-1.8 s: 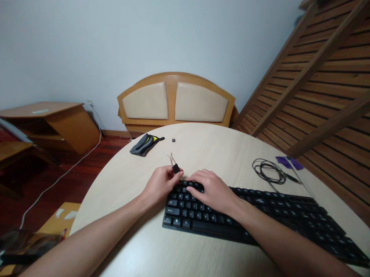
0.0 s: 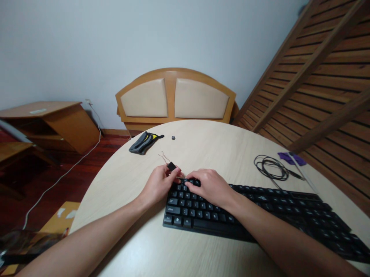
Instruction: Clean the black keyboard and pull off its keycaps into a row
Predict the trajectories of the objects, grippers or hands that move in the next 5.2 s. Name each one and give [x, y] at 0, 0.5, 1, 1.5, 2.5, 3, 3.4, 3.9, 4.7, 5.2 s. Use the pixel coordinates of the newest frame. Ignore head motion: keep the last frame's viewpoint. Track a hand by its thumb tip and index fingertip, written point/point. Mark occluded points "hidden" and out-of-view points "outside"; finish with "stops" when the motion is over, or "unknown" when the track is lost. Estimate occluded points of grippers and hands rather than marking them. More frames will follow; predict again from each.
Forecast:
black keycap: hidden [186, 179] [186, 176] [188, 174] [188, 172] [188, 173] [188, 172] [188, 172] [192, 167] [184, 147]
right hand: [187, 183]/[185, 181] [188, 183]/[185, 179] [189, 180]/[186, 177] [191, 178]/[188, 175] [189, 176]/[185, 171] [189, 177]/[187, 173] [189, 177]/[189, 174] [190, 176]/[188, 173] [194, 169]/[192, 165] [186, 149]/[184, 147]

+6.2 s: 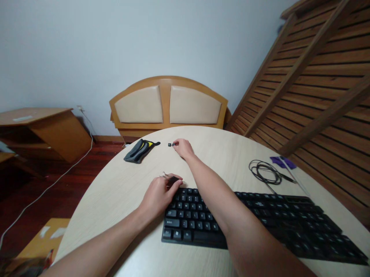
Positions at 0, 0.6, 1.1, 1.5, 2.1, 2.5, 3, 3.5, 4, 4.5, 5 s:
right hand: [174, 146]/[173, 144] [172, 146]/[172, 144] [171, 146]/[171, 144] [171, 146]/[171, 143] [177, 157]/[177, 147] [193, 210]/[183, 185] [187, 211]/[182, 190] [189, 194]/[185, 191] stops

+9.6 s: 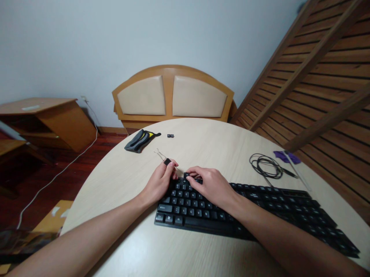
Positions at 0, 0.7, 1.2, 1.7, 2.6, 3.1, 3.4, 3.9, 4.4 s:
wire keycap puller with black handle: [167, 162] [168, 162] [168, 163] [168, 162] [173, 165] stops
black keycap: [186, 175] [188, 173] [188, 173] [189, 172] [190, 167] [183, 145] [179, 138] [176, 135] [176, 135]
left hand: [174, 162]/[177, 167] [177, 162]/[180, 166] [176, 162]/[180, 166] [177, 162]/[180, 166] [179, 167]/[182, 170] stops
right hand: [189, 178]/[185, 174] [191, 176]/[188, 173] [191, 176]/[188, 172] [191, 176]/[187, 172] [193, 170]/[190, 167] [185, 147]/[184, 145] [178, 140]/[180, 137] [177, 137]/[176, 135] [176, 137]/[176, 135]

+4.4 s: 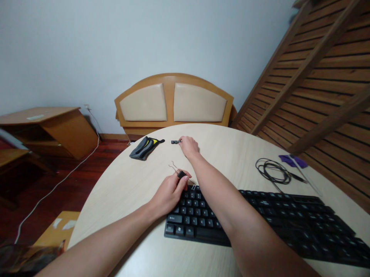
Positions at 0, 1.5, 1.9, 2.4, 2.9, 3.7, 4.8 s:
right hand: [180, 143]/[179, 141] [202, 191]/[195, 188] [202, 192]/[197, 190] [201, 192]/[197, 190] [205, 198]/[196, 189] [200, 190]/[195, 188] [197, 191]/[195, 189]

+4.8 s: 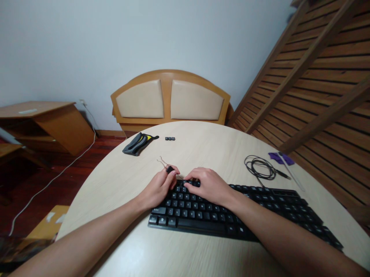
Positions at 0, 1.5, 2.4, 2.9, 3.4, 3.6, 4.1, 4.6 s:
black keycap: hidden [185, 178] [184, 175] [185, 172] [190, 167] [190, 162] [183, 141] [179, 138]
left hand: [175, 170]/[179, 174] [171, 164]/[174, 168] [182, 176]/[181, 178] [181, 175]/[181, 178] [180, 171]/[180, 177] stops
right hand: [186, 184]/[184, 183] [188, 182]/[187, 179] [186, 179]/[182, 174] [188, 176]/[183, 171] [192, 171]/[188, 167] [192, 167]/[188, 163] [186, 144]/[183, 141] [181, 140]/[179, 138]

